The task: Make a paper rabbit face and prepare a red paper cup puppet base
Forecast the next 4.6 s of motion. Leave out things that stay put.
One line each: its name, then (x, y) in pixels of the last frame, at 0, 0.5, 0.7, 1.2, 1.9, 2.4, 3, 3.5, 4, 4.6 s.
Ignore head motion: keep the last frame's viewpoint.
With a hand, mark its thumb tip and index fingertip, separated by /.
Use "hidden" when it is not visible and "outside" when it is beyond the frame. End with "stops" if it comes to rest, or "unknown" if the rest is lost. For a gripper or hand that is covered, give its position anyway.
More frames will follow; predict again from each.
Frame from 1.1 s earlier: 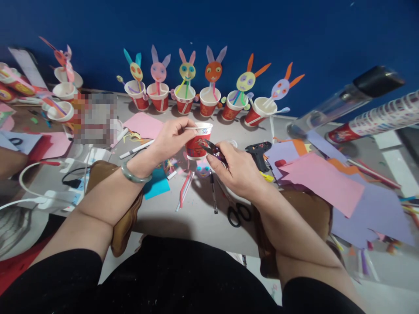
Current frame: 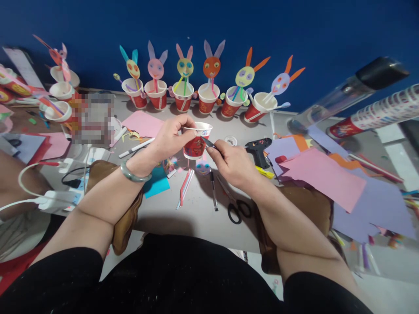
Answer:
red paper cup: (195, 141) (196, 143) (196, 143) (197, 143) (197, 141) (195, 141) (194, 145) (195, 141) (193, 129) (195, 128)
left hand: (196, 132)/(194, 133) (195, 131)/(193, 133) (194, 131)/(193, 133) (195, 131)/(194, 133) (197, 130)/(195, 137) (197, 133)/(194, 135) (198, 132)/(198, 132) (197, 131)/(199, 131) (196, 137)/(199, 137) (200, 137)/(200, 140)

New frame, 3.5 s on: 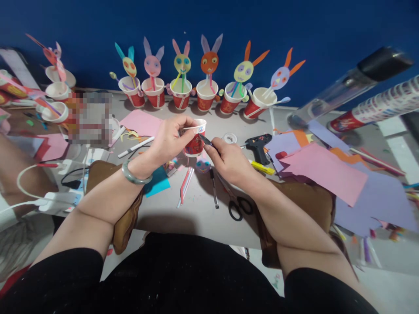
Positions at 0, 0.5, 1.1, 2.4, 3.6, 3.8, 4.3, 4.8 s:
red paper cup: (194, 139) (192, 127) (193, 126) (193, 124) (191, 129) (186, 124) (200, 138) (202, 130)
small purple-handled snips: (206, 141) (205, 142) (206, 139) (207, 137) (213, 131) (214, 132) (238, 131) (230, 130)
left hand: (196, 129)/(198, 129) (195, 135)/(198, 135) (199, 135)/(199, 137) (197, 133)/(205, 129) (205, 131)/(201, 112) (196, 121)/(195, 111) (197, 121)/(207, 131) (210, 142)/(205, 120)
right hand: (203, 144)/(209, 155) (203, 145)/(209, 154) (202, 142)/(205, 150) (205, 141)/(211, 152) (210, 133)/(215, 147) (211, 136)/(218, 144) (217, 130)/(220, 123) (211, 133)/(219, 136)

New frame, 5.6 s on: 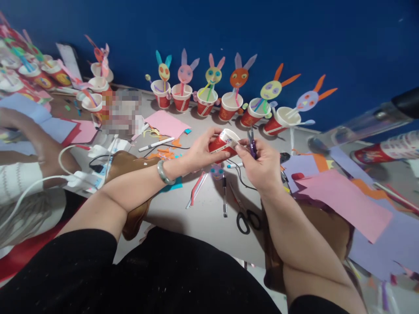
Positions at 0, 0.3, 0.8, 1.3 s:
red paper cup: (224, 144) (216, 160) (215, 164) (219, 164)
small purple-handled snips: (253, 146) (241, 151) (233, 154) (235, 154)
left hand: (231, 155)/(226, 135) (211, 157)/(202, 148) (118, 133)/(110, 123) (116, 132)/(111, 121)
right hand: (235, 145)/(235, 146) (228, 154)/(232, 158) (224, 159)/(234, 165) (228, 158)/(239, 164)

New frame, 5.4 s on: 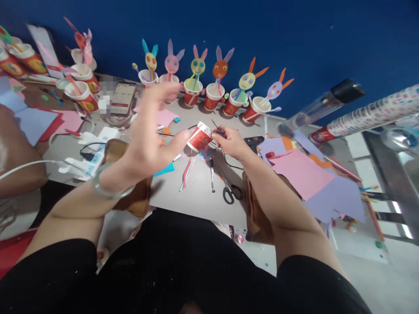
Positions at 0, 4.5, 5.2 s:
red paper cup: (200, 138) (210, 130) (215, 137)
small purple-handled snips: (219, 132) (237, 140) (238, 139)
left hand: (201, 137)/(192, 93) (217, 142)/(213, 123) (217, 148)/(218, 131)
right hand: (210, 134)/(214, 136) (220, 141)/(231, 136) (224, 139)/(228, 140)

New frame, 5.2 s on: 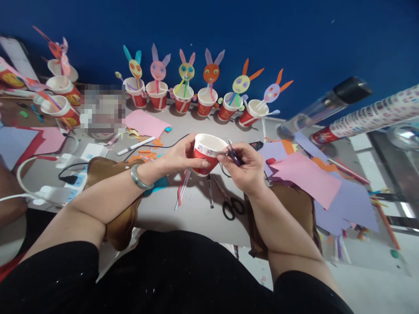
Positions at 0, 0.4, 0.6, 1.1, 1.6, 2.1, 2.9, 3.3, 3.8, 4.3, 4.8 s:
red paper cup: (208, 153) (206, 150) (206, 149) (205, 148) (206, 156) (201, 142) (199, 142) (200, 140) (199, 140) (198, 140) (199, 143)
small purple-handled snips: (233, 154) (232, 155) (234, 155) (228, 160) (231, 154) (215, 159) (212, 154) stops
left hand: (211, 166)/(211, 144) (211, 165)/(209, 139) (210, 164)/(207, 137) (208, 158)/(210, 139) (211, 162)/(215, 150) (207, 158)/(201, 132) (205, 154)/(199, 132) (205, 154)/(198, 133) (205, 153)/(197, 132) (203, 153)/(196, 131) (201, 152)/(196, 133)
right hand: (217, 156)/(222, 156) (217, 156)/(222, 154) (220, 156)/(227, 150) (215, 163)/(223, 158) (217, 153)/(223, 147) (212, 163)/(213, 163) (210, 159)/(214, 165) (210, 160)/(213, 164) (210, 159)/(212, 163) stops

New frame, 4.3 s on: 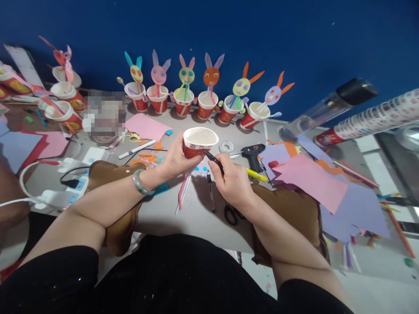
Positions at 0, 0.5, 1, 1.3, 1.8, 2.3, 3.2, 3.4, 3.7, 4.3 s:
red paper cup: (198, 143) (199, 147) (199, 138) (198, 144) (198, 145) (197, 140) (200, 138) stops
small purple-handled snips: (212, 158) (212, 159) (213, 151) (211, 156) (211, 157) (211, 153) (212, 150) (214, 150) (215, 149) (211, 148)
left hand: (203, 156)/(196, 134) (202, 155)/(196, 136) (202, 156)/(196, 137) (202, 155)/(196, 136) (201, 155)/(196, 136) (202, 152)/(196, 133) (204, 148)/(197, 131) (205, 149)/(198, 127) (207, 146)/(199, 135) (204, 144)/(199, 143)
right hand: (210, 162)/(212, 165) (210, 161)/(212, 164) (210, 162)/(211, 163) (210, 160)/(211, 162) (209, 160)/(211, 163) (209, 158)/(210, 160) (210, 154)/(210, 156) stops

